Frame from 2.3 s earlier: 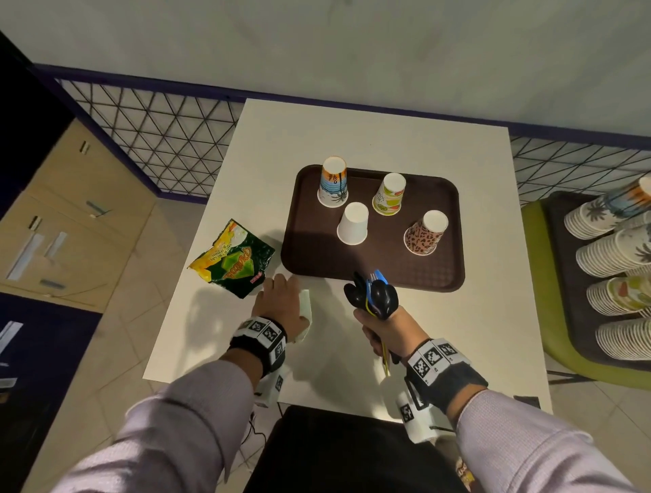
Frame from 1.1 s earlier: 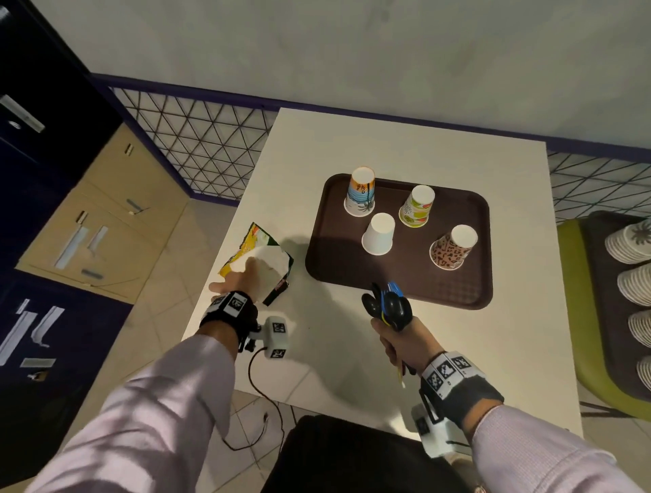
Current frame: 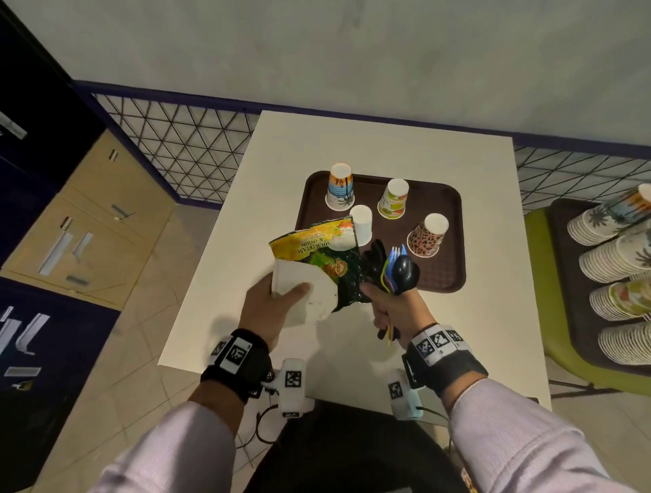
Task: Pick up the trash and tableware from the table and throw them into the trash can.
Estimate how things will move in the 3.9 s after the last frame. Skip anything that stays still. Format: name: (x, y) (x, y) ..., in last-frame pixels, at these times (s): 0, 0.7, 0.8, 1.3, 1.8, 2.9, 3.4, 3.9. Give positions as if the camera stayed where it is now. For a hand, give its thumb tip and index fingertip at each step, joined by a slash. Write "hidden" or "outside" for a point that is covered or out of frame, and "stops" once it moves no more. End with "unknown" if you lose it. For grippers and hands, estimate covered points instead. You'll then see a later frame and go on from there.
white paper napkin: (304, 290) (312, 291) (313, 288) (332, 302) (331, 320) (332, 296) (364, 301) hidden
green and yellow snack bag: (323, 256) (313, 267) (316, 265) (342, 266) (352, 272) (371, 298) (403, 304) hidden
bunch of plastic cutlery: (391, 278) (358, 301) (354, 300) (384, 292) (353, 303) (418, 292) (453, 303) hidden
left hand: (306, 286)/(297, 275) (331, 296)/(313, 283) (326, 295)/(304, 276) (325, 287)/(316, 275) (338, 271)/(344, 277) (352, 280)/(350, 274) (319, 274)/(320, 267) unknown
right hand: (364, 288)/(374, 295) (350, 313)/(350, 303) (353, 322)/(351, 310) (374, 297)/(388, 314) (346, 319)/(357, 327) (370, 296)/(370, 274) (400, 302)/(404, 280) unknown

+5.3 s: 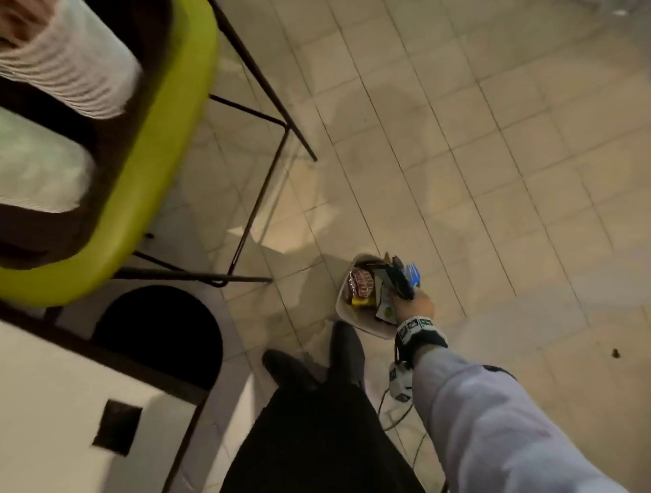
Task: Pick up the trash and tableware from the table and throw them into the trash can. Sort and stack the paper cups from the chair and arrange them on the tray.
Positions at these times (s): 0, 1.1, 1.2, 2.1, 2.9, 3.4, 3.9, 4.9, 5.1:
tall stack of fruit-print cups: (41, 168) (41, 168) (41, 168) (41, 168) (7, 115) (45, 136) (27, 152) outside outside

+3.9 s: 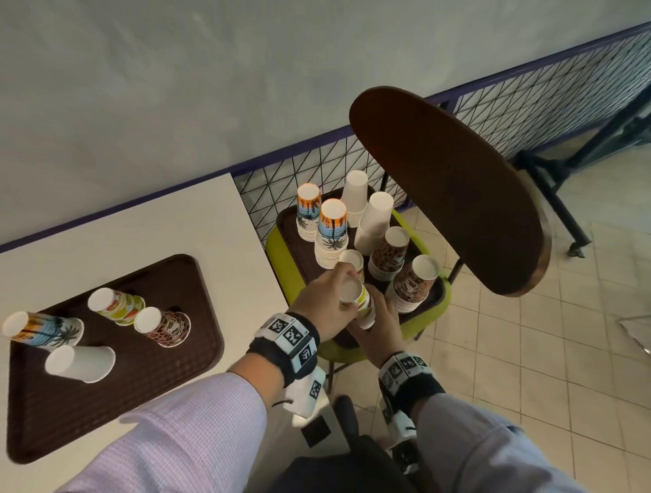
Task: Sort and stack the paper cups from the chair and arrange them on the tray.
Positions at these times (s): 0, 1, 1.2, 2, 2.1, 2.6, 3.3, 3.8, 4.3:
tall stack of fruit-print cups: (358, 300) (348, 293) (333, 293) (291, 287) (288, 289) (285, 296) (269, 303) (208, 345) (97, 395)
short stack of fruit-print cups: (351, 262) (351, 262) (351, 262) (351, 262) (351, 262) (349, 268) (338, 274) (291, 317) (175, 355)
left hand: (356, 305)/(357, 277) (350, 310)/(322, 258) (344, 303)/(325, 260) (312, 301)/(296, 271) (308, 301)/(291, 273) (309, 304)/(289, 278) (289, 316)/(273, 289) (222, 363)/(204, 335) (77, 432)/(65, 394)
right hand: (343, 317)/(363, 285) (337, 314)/(352, 282) (325, 316)/(334, 279) (355, 303)/(365, 284) (348, 297)/(369, 276) (329, 280)/(359, 259) (325, 294)/(343, 268) (280, 337)/(292, 308) (165, 373)/(180, 337)

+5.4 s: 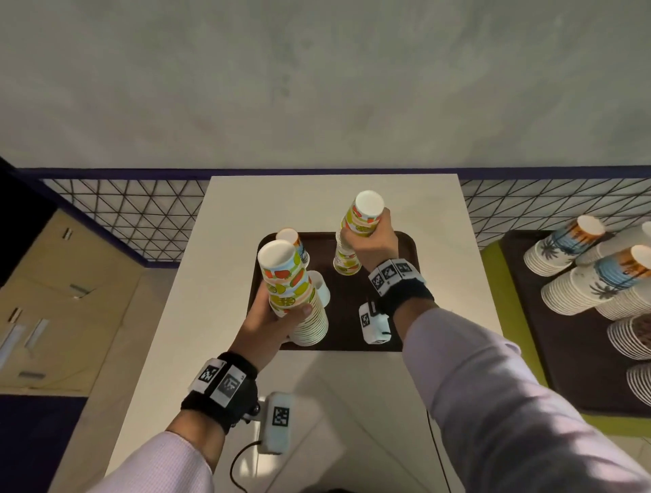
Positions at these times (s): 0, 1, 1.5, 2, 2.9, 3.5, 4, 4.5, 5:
tall stack of fruit-print cups: (292, 292) (285, 282) (296, 279) (317, 288) hidden hidden (354, 234) stops
short stack of fruit-print cups: (360, 221) (350, 246) (344, 253) (344, 253) (344, 253) hidden hidden hidden hidden
left hand: (311, 309)/(297, 276) (302, 299)/(286, 265) (310, 290)/(304, 262) (300, 283)/(317, 272) unknown
right hand: (342, 229)/(366, 212) (334, 264)/(376, 248) (321, 276)/(319, 259) (312, 303)/(319, 270) unknown

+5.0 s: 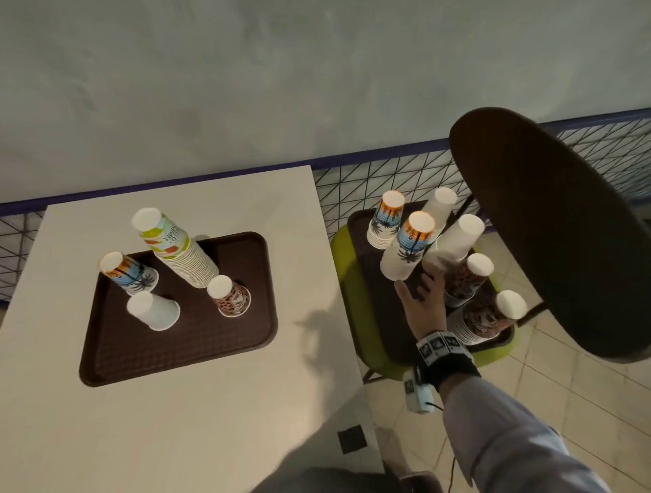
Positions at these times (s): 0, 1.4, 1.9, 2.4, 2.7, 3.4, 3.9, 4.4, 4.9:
tall stack of palm-print cups: (408, 246) hidden (356, 256) (313, 268) (305, 267) (270, 269) (256, 279) (237, 295) (122, 341)
short stack of palm-print cups: (386, 219) (386, 219) (386, 219) (386, 219) (386, 219) (386, 218) (384, 216) (377, 231) (274, 267)

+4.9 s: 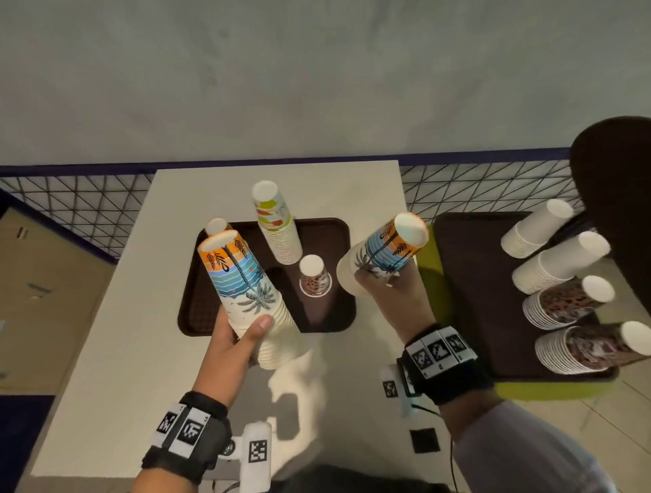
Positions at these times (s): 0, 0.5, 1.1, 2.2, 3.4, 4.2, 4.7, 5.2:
tall stack of palm-print cups: (249, 298) (122, 292) (91, 284) (84, 281) (122, 266) hidden hidden hidden
short stack of palm-print cups: (382, 254) (234, 235) (206, 202) (215, 234) (167, 241) (167, 241) hidden hidden
left hand: (266, 321)/(254, 288) (139, 309)/(133, 281) (121, 304)/(99, 277) (99, 297)/(100, 268) (81, 272)/(114, 252) unknown
right hand: (359, 277)/(374, 247) (205, 256)/(231, 228) (186, 220)/(210, 192) (198, 232)/(215, 214) (116, 289)/(129, 257) unknown

